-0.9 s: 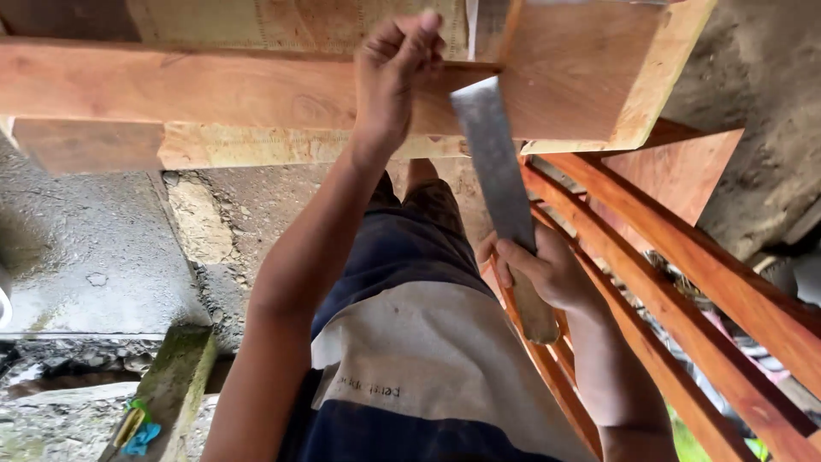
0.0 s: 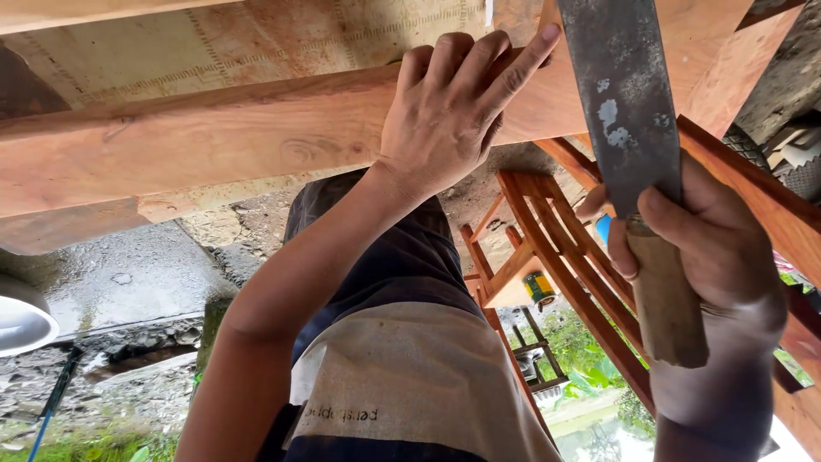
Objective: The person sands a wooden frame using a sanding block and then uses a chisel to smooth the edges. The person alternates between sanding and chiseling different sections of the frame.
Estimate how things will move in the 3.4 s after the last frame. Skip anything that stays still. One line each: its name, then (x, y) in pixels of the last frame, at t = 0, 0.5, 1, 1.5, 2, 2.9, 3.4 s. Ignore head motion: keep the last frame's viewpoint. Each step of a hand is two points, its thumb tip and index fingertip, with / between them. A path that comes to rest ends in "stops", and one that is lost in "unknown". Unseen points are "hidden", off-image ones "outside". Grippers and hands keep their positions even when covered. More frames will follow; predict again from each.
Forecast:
wide steel chisel with wooden handle: (638, 154) (645, 139) (560, 162) (564, 167) (643, 207) (564, 151) (560, 145)
left hand: (488, 79)/(548, 37) (493, 87)/(547, 33) (491, 91)/(542, 35) (494, 91)/(537, 35) (521, 72)/(520, 5) (505, 105)/(525, 60) (506, 108)/(525, 61)
right hand: (645, 197)/(608, 170) (639, 192)/(617, 192) (536, 206)/(540, 151) (542, 219)/(539, 173) (633, 254)/(577, 255) (542, 183)/(607, 135) (541, 178)/(602, 129)

